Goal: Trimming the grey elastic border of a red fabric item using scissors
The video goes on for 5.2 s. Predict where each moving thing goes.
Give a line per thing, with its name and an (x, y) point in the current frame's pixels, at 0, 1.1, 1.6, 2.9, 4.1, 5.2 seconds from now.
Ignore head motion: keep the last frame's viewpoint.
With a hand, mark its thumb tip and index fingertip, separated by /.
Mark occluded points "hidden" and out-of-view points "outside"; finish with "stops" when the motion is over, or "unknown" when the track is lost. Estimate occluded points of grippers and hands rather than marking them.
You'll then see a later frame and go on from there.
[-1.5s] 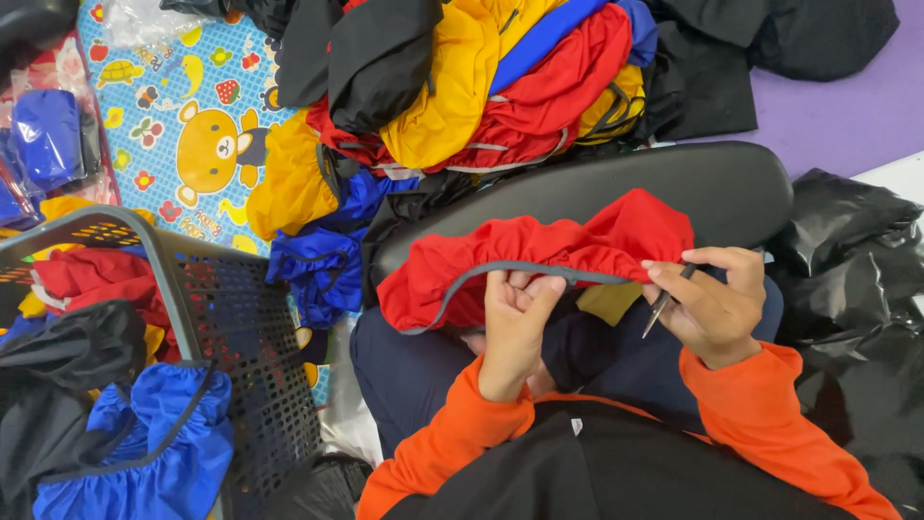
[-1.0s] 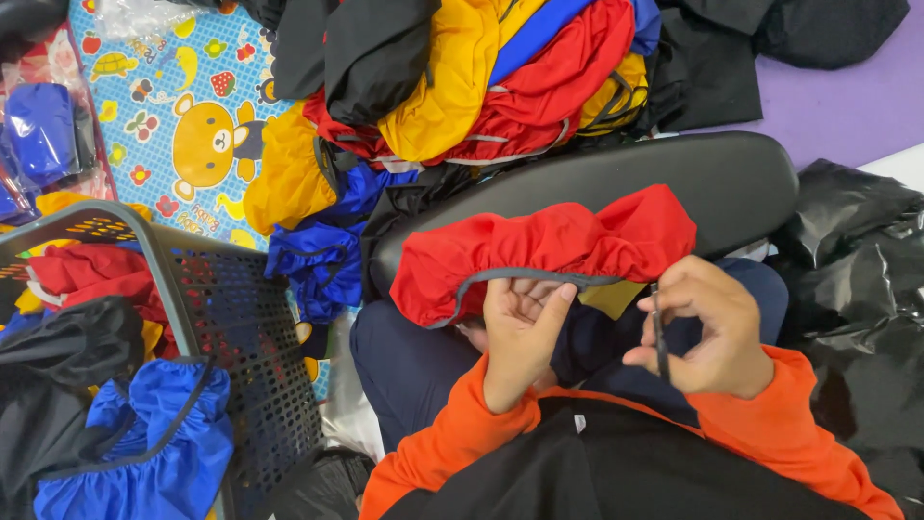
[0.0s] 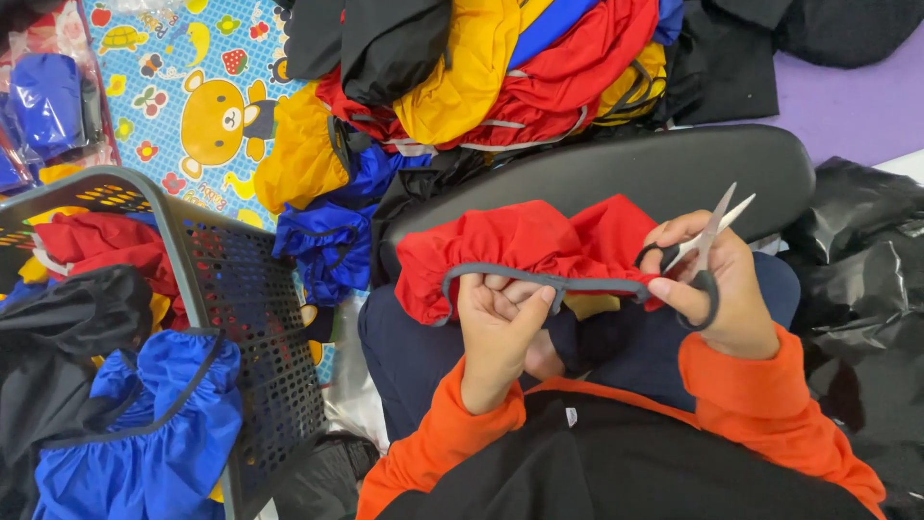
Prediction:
red fabric cover with grey elastic border: (531, 248) (512, 254) (514, 253) (514, 244) (547, 274) (576, 297)
black-handled scissors: (699, 257) (612, 307) (611, 303) (620, 265) (720, 227) (739, 229)
left hand: (547, 299)/(503, 256) (565, 305)/(521, 264) (564, 303)/(521, 269) (549, 278)/(492, 239) (550, 286)/(520, 251) (517, 267)/(545, 281)
right hand: (644, 289)/(663, 244) (598, 309)/(616, 284) (617, 296)/(620, 279) (597, 271)/(609, 244) (698, 239)/(689, 222) (715, 253)/(706, 225)

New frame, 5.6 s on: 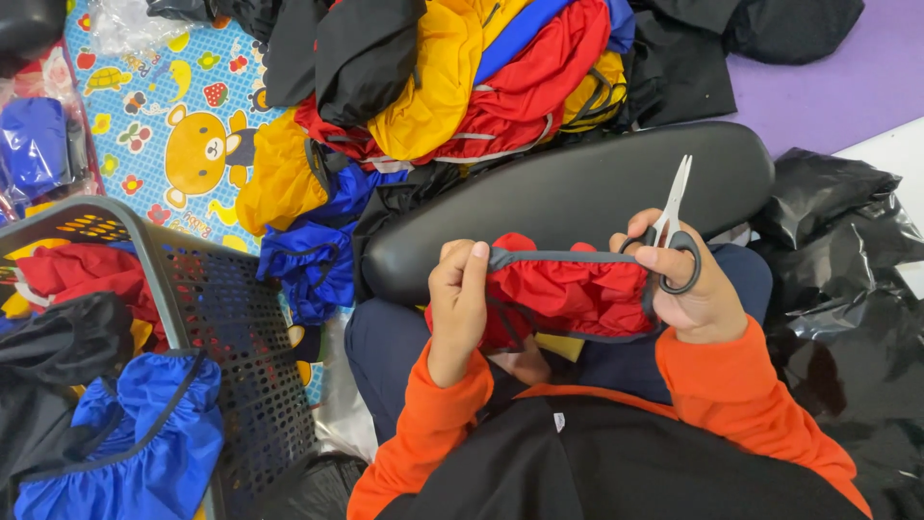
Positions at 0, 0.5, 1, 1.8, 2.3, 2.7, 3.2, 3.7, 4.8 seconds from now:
red fabric cover with grey elastic border: (549, 292) (548, 271) (549, 253) (512, 293) (474, 269) (481, 278) (563, 285) (539, 283) (505, 292)
black-handled scissors: (667, 231) (687, 235) (648, 270) (633, 270) (604, 287) (560, 275) (705, 207) (682, 194) (567, 256)
left hand: (482, 246)/(490, 282) (568, 277)/(563, 263) (487, 256)/(490, 279) (537, 349)/(482, 244) (492, 254)/(496, 249) (475, 259)/(477, 229) (487, 293)/(511, 285) (450, 287)/(468, 276) (508, 267)/(500, 255)
right hand: (636, 253)/(635, 234) (624, 248)/(635, 218) (602, 275)/(621, 235) (577, 302)/(586, 266) (551, 307)/(580, 257) (549, 287)/(558, 249) (686, 262)/(655, 194) (662, 235)/(644, 184) (529, 264)/(550, 237)

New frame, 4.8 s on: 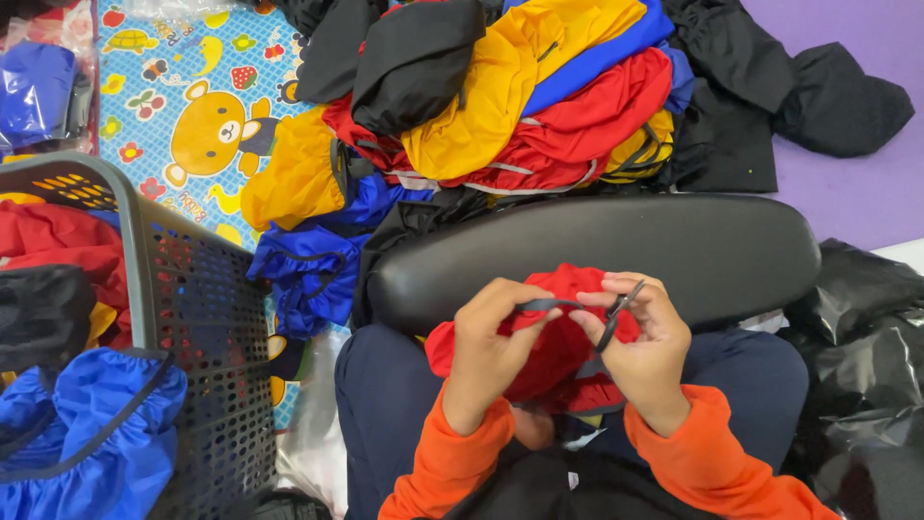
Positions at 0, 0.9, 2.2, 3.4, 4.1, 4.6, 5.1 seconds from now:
red fabric cover with grey elastic border: (549, 339) (584, 304) (560, 343) (563, 332) (550, 324) (569, 328) (569, 328)
black-handled scissors: (618, 311) (708, 281) (760, 243) (658, 275) (611, 315) (692, 266) (672, 262)
left hand: (559, 314)/(553, 300) (499, 339)/(481, 333) (420, 285)/(433, 283) (540, 313)/(543, 314) (514, 286)/(529, 302) (525, 303)/(542, 325) (536, 337)/(550, 331)
right hand: (574, 312)/(602, 288) (672, 281)/(718, 249) (735, 267)/(729, 240) (603, 297)/(622, 269) (584, 305)/(605, 288) (638, 279)/(667, 250) (625, 280)/(646, 251)

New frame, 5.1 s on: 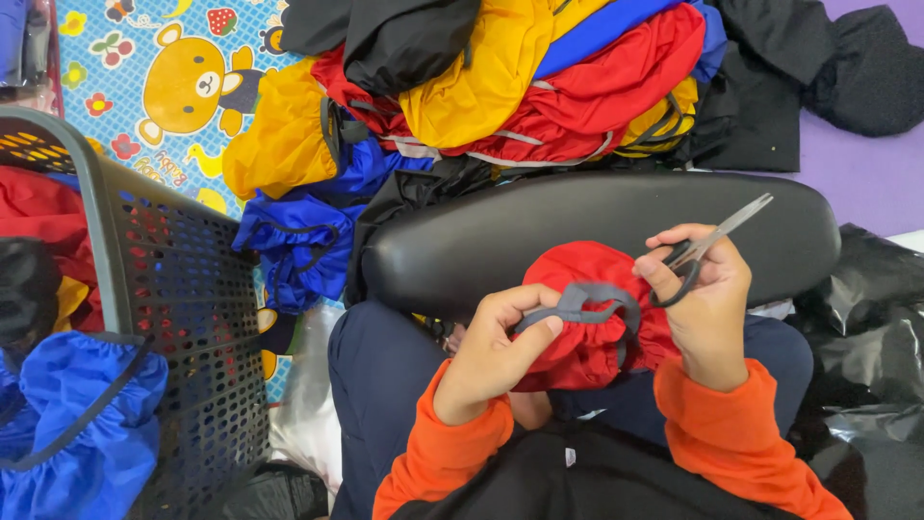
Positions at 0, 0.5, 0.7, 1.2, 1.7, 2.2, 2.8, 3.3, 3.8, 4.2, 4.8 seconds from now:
red fabric cover with grey elastic border: (585, 318) (581, 307) (578, 304) (568, 303) (564, 304) (563, 304) (564, 303) (544, 299) (522, 290) (549, 313) (497, 306)
black-handled scissors: (697, 251) (652, 368) (633, 372) (617, 362) (612, 356) (609, 356) (634, 310) (617, 300) (656, 286) (695, 280) (732, 314)
left hand: (552, 328)/(567, 323) (564, 317)/(587, 290) (568, 314)/(582, 288) (563, 320)/(582, 283) (563, 317)/(575, 275) (560, 314)/(570, 275) (538, 293)/(548, 258) (507, 288)/(513, 251) (436, 281)/(467, 297) (550, 330)/(553, 263) (571, 306)/(574, 282)
right hand: (645, 267)/(670, 237) (616, 404)/(622, 342) (637, 418)/(611, 369) (645, 384)/(599, 397) (629, 376)/(593, 386) (624, 378)/(596, 385) (579, 318)/(618, 290) (579, 291)/(609, 277) (608, 313)/(624, 281) (674, 314)/(667, 291) (656, 299)/(711, 280)

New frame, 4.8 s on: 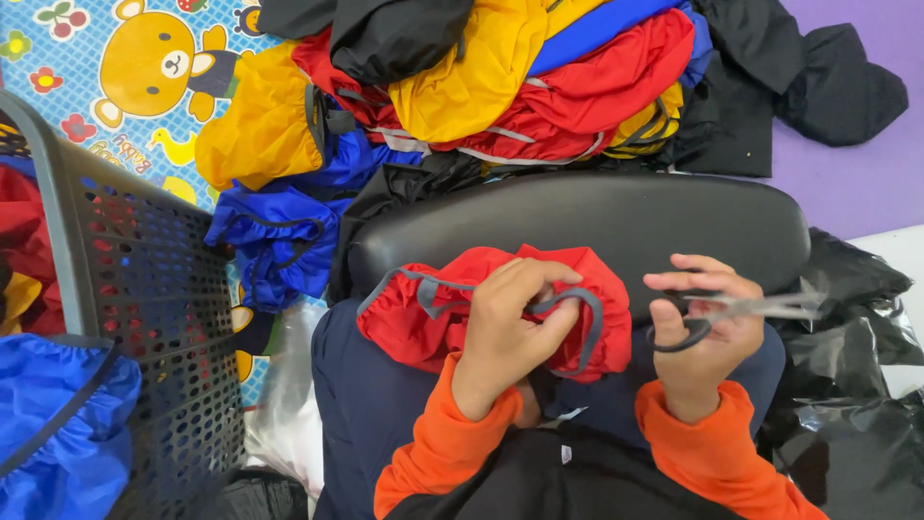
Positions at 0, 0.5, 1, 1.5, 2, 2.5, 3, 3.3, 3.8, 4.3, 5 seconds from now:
red fabric cover with grey elastic border: (494, 306) (488, 305) (517, 315) (505, 320) (516, 306) (512, 289) (504, 289) (511, 292) (495, 290) stops
black-handled scissors: (722, 312) (651, 379) (688, 305) (733, 309) (664, 329) (652, 294) (655, 302) (663, 334) (682, 372) (624, 366) (620, 360)
left hand: (568, 306)/(574, 282) (550, 285)/(544, 286) (548, 292)/(556, 251) (553, 290)/(572, 303) (533, 267)/(557, 274) (500, 249)/(517, 220) (475, 259)/(486, 231) (575, 297)/(586, 321) (556, 281)/(564, 261) (559, 292)/(562, 262) (567, 299)/(569, 263)
right hand: (648, 298)/(701, 279) (580, 377)/(623, 337) (634, 333)/(645, 305) (660, 323)/(727, 281) (601, 346)/(639, 308) (592, 294)/(634, 277) (630, 284)/(646, 278) (620, 307)/(666, 304) (646, 401)/(636, 352) (658, 383)/(601, 399) (651, 375)/(599, 388)

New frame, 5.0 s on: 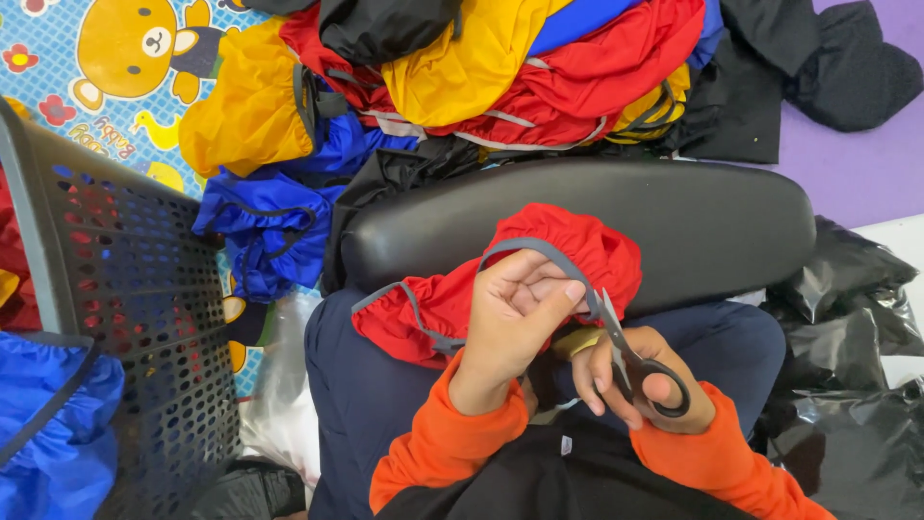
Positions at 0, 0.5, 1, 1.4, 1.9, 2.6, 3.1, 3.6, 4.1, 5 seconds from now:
black-handled scissors: (630, 361) (624, 364) (638, 369) (635, 364) (637, 364) (713, 346) (702, 319) (685, 352) (667, 354) (683, 348)
left hand: (573, 294)/(577, 257) (582, 309)/(580, 264) (575, 316)/(573, 262) (577, 321)/(577, 274) (586, 329)/(588, 289) (590, 331)/(594, 282) (597, 325)/(612, 303) (603, 328)/(600, 288) (602, 303)/(600, 276) (580, 287)/(576, 269)
right hand: (664, 379)/(606, 389) (654, 389)/(598, 394) (671, 400)/(616, 400) (666, 390)/(614, 396) (670, 384)/(623, 394) (625, 335)/(688, 302) (633, 327)/(671, 295) (619, 363)/(648, 325) (601, 360)/(633, 327) (613, 355)/(648, 319)

